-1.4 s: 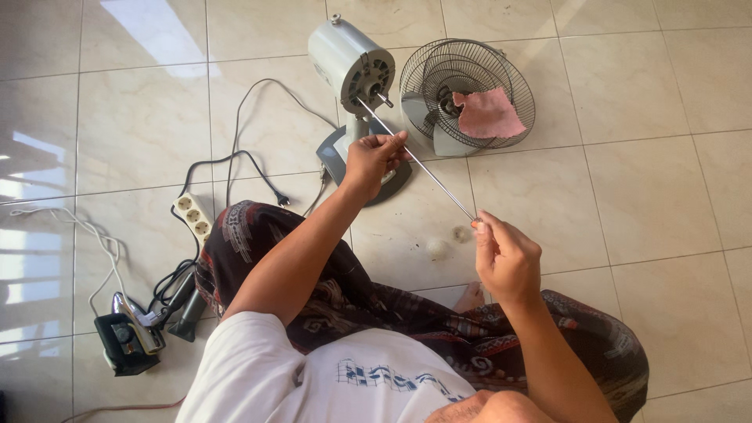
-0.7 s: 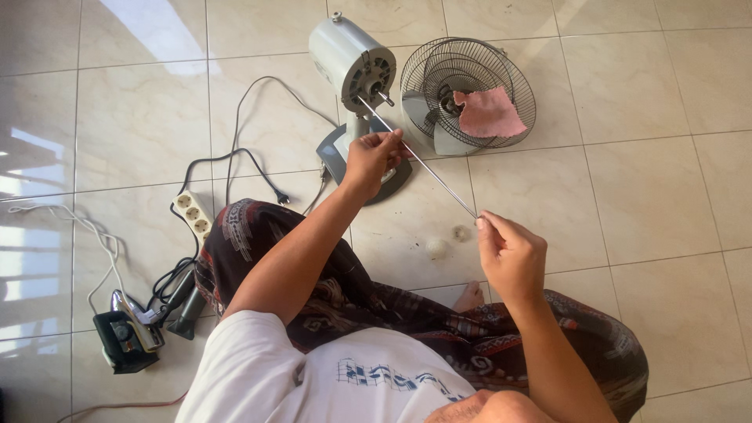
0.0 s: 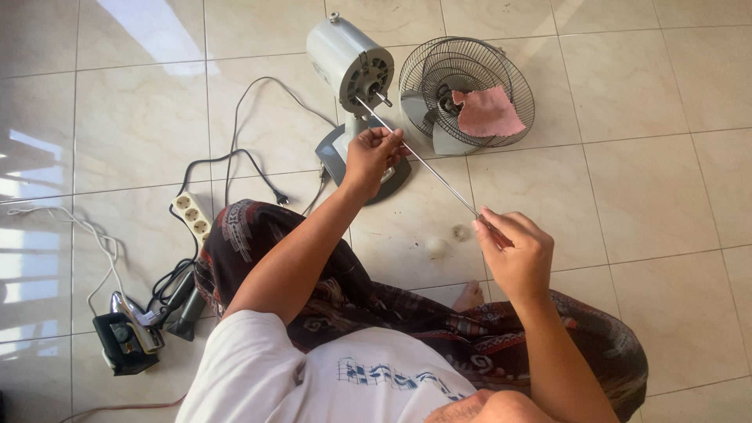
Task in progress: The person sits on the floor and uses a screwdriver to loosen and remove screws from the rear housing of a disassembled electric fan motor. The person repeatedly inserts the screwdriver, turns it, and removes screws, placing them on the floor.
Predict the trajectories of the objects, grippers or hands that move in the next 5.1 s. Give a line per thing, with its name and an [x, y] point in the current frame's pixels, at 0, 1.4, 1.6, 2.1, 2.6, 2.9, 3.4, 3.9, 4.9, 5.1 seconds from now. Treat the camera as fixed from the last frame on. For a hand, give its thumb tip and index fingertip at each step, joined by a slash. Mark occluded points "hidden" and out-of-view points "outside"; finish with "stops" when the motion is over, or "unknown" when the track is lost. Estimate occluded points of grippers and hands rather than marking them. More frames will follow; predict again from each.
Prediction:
left hand: [397, 131]/[393, 138] [405, 133]/[405, 146] [405, 132]/[406, 145] [406, 135]/[407, 146] [404, 131]/[403, 141] [403, 130]/[401, 141] [405, 131]/[406, 142] [404, 131]/[404, 145] stops

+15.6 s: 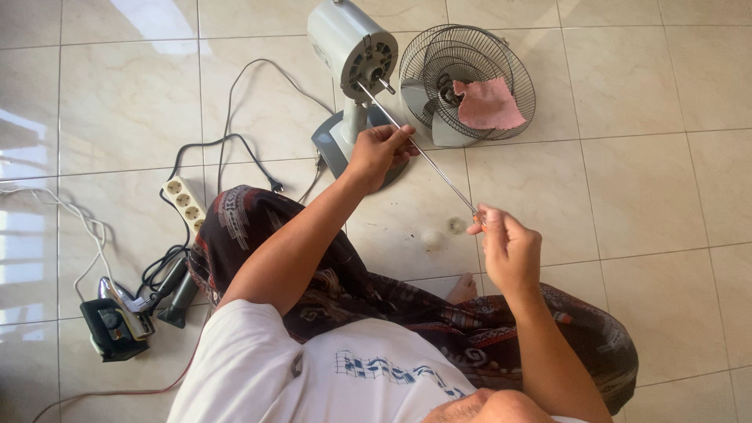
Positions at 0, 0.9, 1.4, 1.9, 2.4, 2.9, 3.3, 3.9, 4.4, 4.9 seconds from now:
long screwdriver with orange handle: [430, 163] [431, 163] [428, 165] [430, 168] [431, 166] [403, 175] [350, 122] stops
left hand: [407, 127]/[412, 138] [405, 124]/[404, 135] [404, 124]/[408, 134] [406, 127]/[412, 137] [401, 124]/[409, 130] [372, 107]/[381, 115] [347, 91]/[348, 104] [342, 89]/[340, 102] [344, 89]/[343, 105] [346, 92]/[344, 109]
right hand: [483, 214]/[481, 204] [477, 218]/[483, 202] [473, 222]/[479, 204] [470, 223]/[473, 209] [476, 222]/[477, 211] [452, 201]/[452, 192] [379, 106]/[376, 108] [378, 85]/[374, 96] stops

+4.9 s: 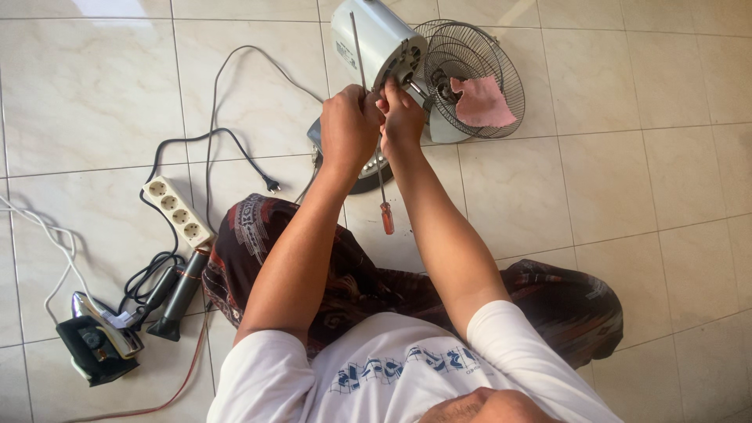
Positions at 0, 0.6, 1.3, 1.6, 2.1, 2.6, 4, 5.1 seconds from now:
long screwdriver with orange handle: [371, 123] [372, 125] [373, 123] [374, 124] [392, 134] [442, 139] [435, 135] [406, 135]
small dark screw: hidden hidden hidden [389, 91] [454, 149] hidden [463, 174] [431, 200]
left hand: [372, 94]/[367, 112] [372, 95]/[366, 111] [372, 96]/[367, 109] [374, 96]/[368, 111] [396, 113]/[395, 122] [447, 136]/[445, 141] [431, 115]/[432, 122] [410, 131]/[410, 137]
right hand: [391, 80]/[384, 90] [389, 84]/[384, 90] [395, 87]/[395, 91] [397, 92]/[397, 97] [457, 151]/[456, 149] [460, 198]/[460, 197] [455, 169]/[453, 169] [429, 196]/[430, 197]

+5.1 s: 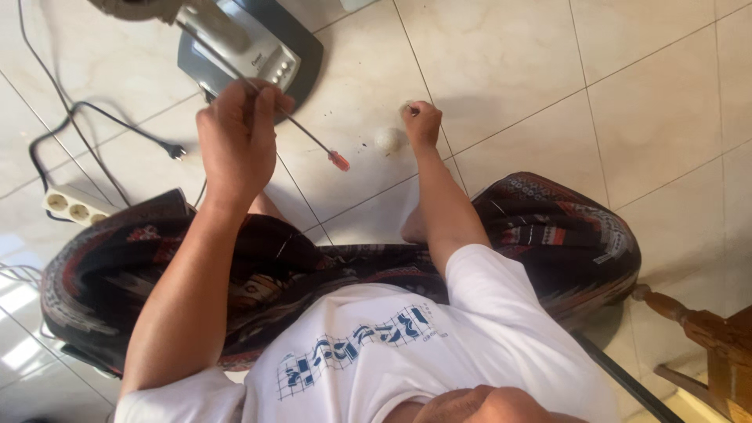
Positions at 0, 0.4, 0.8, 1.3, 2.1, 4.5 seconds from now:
long screwdriver with orange handle: [266, 98] [274, 130] [256, 139] [294, 177] [306, 154] [284, 183]
small dark screw: [414, 110] [406, 131] [393, 162] [366, 232] stops
left hand: [268, 90]/[277, 95] [262, 99]/[274, 105] [201, 106]/[223, 110] [189, 110]/[218, 106] [203, 59]/[226, 50] outside
right hand: [409, 107]/[412, 106] [389, 78]/[385, 84] [328, 200]/[317, 185] [393, 256]/[377, 230] [375, 247]/[367, 214] [372, 245]/[363, 218]

